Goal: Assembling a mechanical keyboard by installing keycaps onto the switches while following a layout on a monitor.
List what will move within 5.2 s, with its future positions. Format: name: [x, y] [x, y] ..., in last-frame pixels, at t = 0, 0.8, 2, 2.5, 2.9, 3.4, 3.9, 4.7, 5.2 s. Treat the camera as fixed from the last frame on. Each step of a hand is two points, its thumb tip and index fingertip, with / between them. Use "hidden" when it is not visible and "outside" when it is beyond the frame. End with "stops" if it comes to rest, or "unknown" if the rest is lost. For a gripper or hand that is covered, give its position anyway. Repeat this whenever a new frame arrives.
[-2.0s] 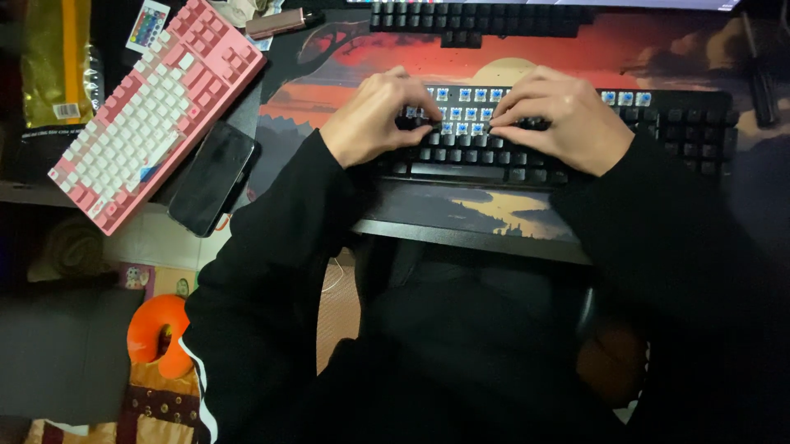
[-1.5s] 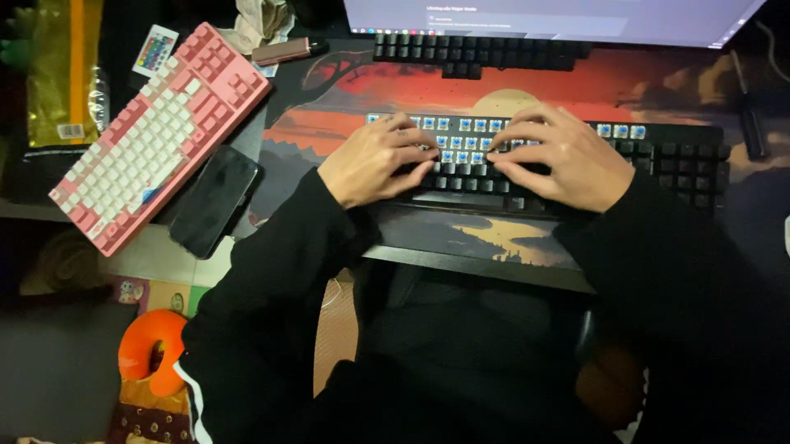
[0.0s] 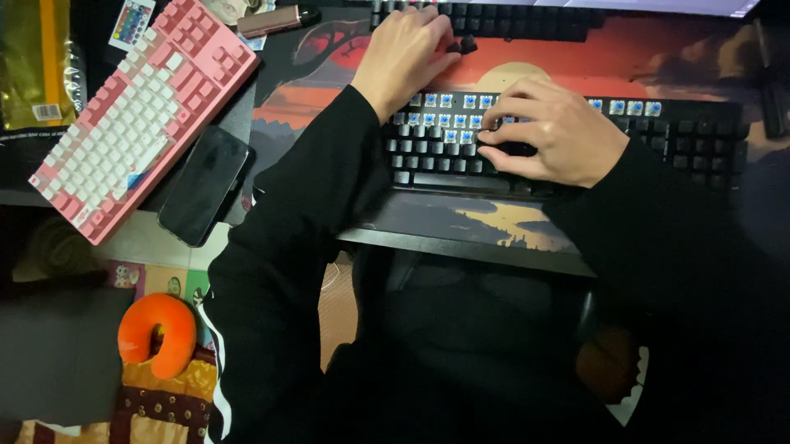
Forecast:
black keycap: [453, 47] [449, 125] hidden hidden hidden hidden hidden hidden hidden
black keycap: [468, 44] [479, 71] [470, 136] hidden hidden hidden hidden hidden hidden
left hand: [455, 52]/[439, 42] [450, 131]/[441, 116] [450, 136]/[445, 121] [476, 193]/[475, 135] [434, 149]/[437, 121] [388, 127]/[401, 124] [385, 130]/[397, 128] [387, 130]/[397, 127] [395, 133]/[399, 124]
right hand: [481, 152]/[486, 141] [480, 77]/[488, 67] [481, 165]/[477, 140] outside outside outside outside outside outside

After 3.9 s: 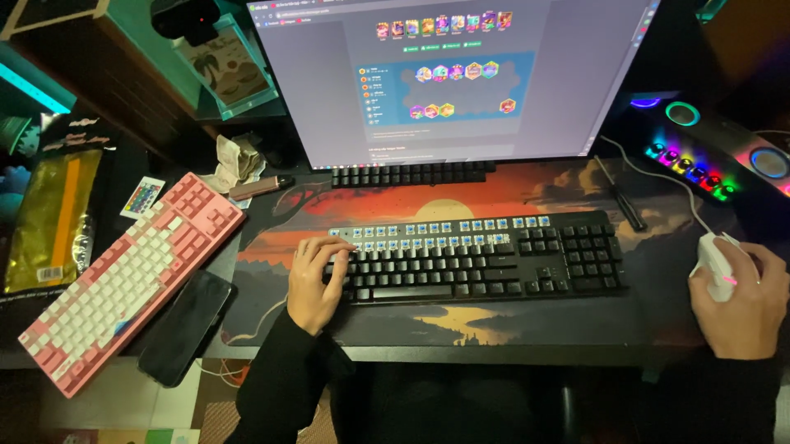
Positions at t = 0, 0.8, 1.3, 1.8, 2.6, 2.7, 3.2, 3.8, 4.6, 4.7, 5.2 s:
white gaming mouse: [716, 266] [702, 274] [706, 273] [711, 262] [689, 284] stops
black keycap: hidden hidden hidden hidden [339, 176] [333, 176] [333, 194] [333, 244] [337, 246] [337, 249] [333, 244]
wide black backspace keycap: hidden hidden hidden hidden [488, 172] [478, 175] [502, 201] [493, 233] [498, 237] [498, 239] [500, 232]
left hand: [343, 254]/[353, 251] [344, 254]/[353, 251] [351, 256]/[354, 248] [350, 251]/[351, 243] [340, 180]/[342, 169] [331, 182]/[332, 173] [333, 195]/[329, 194] [332, 248]/[331, 240] [335, 249]/[330, 244] [336, 251]/[330, 244] [347, 182]/[347, 174]
right hand: [708, 270]/[720, 240] [695, 279]/[699, 252] [698, 280]/[707, 244] [691, 261]/[696, 276] [486, 180]/[484, 169] [488, 184]/[489, 173] [508, 205]/[497, 193] [503, 240]/[494, 229] [499, 242]/[494, 235] [498, 245]/[496, 236] [471, 186]/[464, 170]

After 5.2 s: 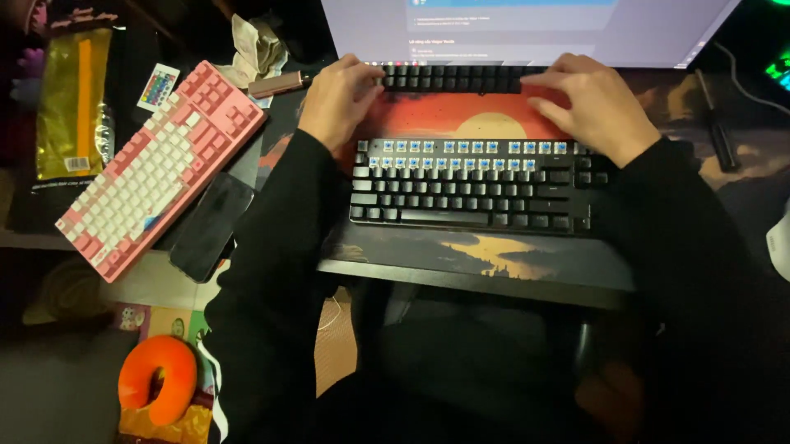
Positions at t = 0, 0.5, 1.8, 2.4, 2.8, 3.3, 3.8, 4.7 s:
black keycap: [386, 81] [377, 84] [369, 160] stops
black keycap: [515, 85] [520, 101] [522, 162] stops
black keycap: hidden hidden hidden hidden hidden [385, 83] [387, 83] [389, 160]
black keycap: hidden hidden hidden hidden [497, 86] [501, 90] [519, 110] [506, 162]
left hand: [380, 86]/[381, 75] [375, 88]/[376, 81] [368, 166]/[367, 160] [371, 164]/[371, 158] [388, 113]/[386, 108] [381, 86]/[377, 91] [386, 89]/[384, 78] [386, 168]/[393, 154]
right hand: [531, 100]/[524, 79] [525, 109]/[532, 108] [531, 171]/[522, 161] [524, 170]/[521, 164] [506, 130]/[506, 116] [505, 106]/[517, 98] [521, 113]/[521, 103] [508, 170]/[507, 161]

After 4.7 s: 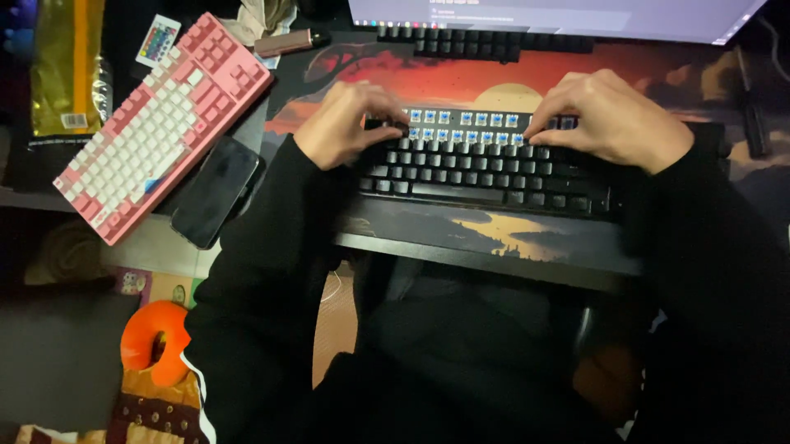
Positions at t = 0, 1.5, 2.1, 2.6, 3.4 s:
black keycap: [421, 48] [418, 50] [418, 69] [414, 134] [414, 137]
black keycap: [500, 53] [511, 59] [510, 64] [522, 122] [515, 144]
left hand: [402, 139]/[410, 124] [410, 54]/[415, 38] [412, 69]/[405, 70] [414, 140]/[414, 128] [414, 144]/[413, 137]
right hand: [531, 146]/[530, 137] [525, 66]/[525, 60] [497, 74]/[514, 51] [520, 126]/[521, 110] [515, 144]/[510, 140]

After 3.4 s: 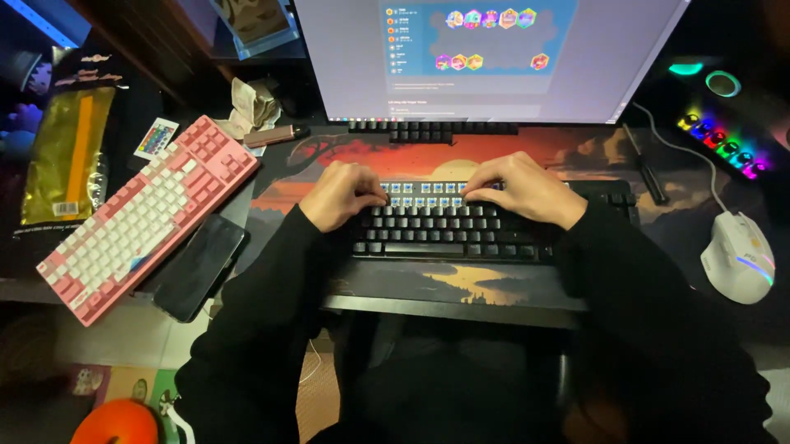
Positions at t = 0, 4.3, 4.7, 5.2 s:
left hand: [386, 207]/[385, 200] [313, 427]/[303, 442] [384, 140]/[389, 121] [391, 142]/[392, 136]
right hand: [469, 201]/[464, 197] [467, 178]/[469, 177] [460, 145]/[453, 132] [454, 148]/[451, 128]

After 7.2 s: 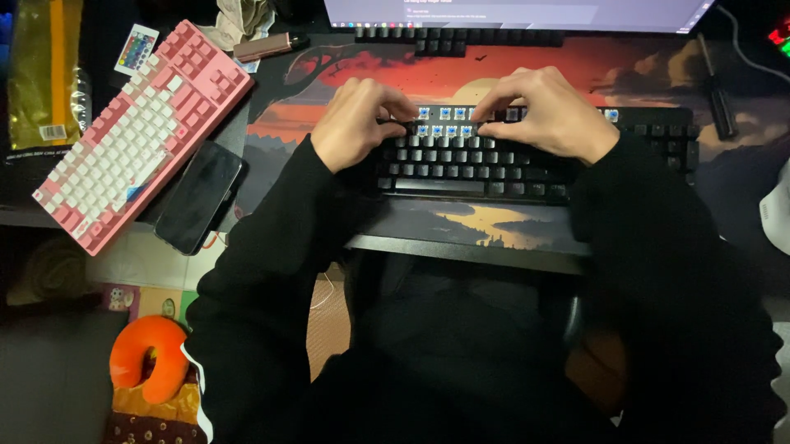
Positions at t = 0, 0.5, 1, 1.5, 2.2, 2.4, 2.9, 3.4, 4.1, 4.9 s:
black keycap: [459, 48] [459, 48] [458, 52] [471, 66] [462, 126] [462, 128] [462, 130] hidden hidden hidden
black keycap: [421, 47] [421, 47] [421, 47] [421, 47] [409, 49] [415, 46] [419, 62] [418, 120] [423, 122] [425, 130]
black keycap: [447, 48] [447, 48] [447, 48] [447, 48] [447, 48] [447, 48] [447, 48] [453, 47] [449, 71] [447, 129]
left hand: [408, 136]/[413, 118] [408, 126]/[412, 118] [407, 132]/[402, 121] [409, 136]/[406, 123] [405, 55]/[406, 33] [414, 53]/[416, 32] [417, 71]/[419, 59] [418, 134]/[428, 105] [419, 132]/[423, 113] [427, 137]/[425, 125]
right hand: [479, 134]/[475, 122] [475, 103]/[470, 91] [461, 65]/[468, 57] [474, 71]/[466, 61] [464, 129]/[463, 125] [460, 135]/[461, 129] [454, 129]/[453, 118] [455, 62]/[458, 56] [452, 72]/[452, 72] [452, 134]/[448, 125]

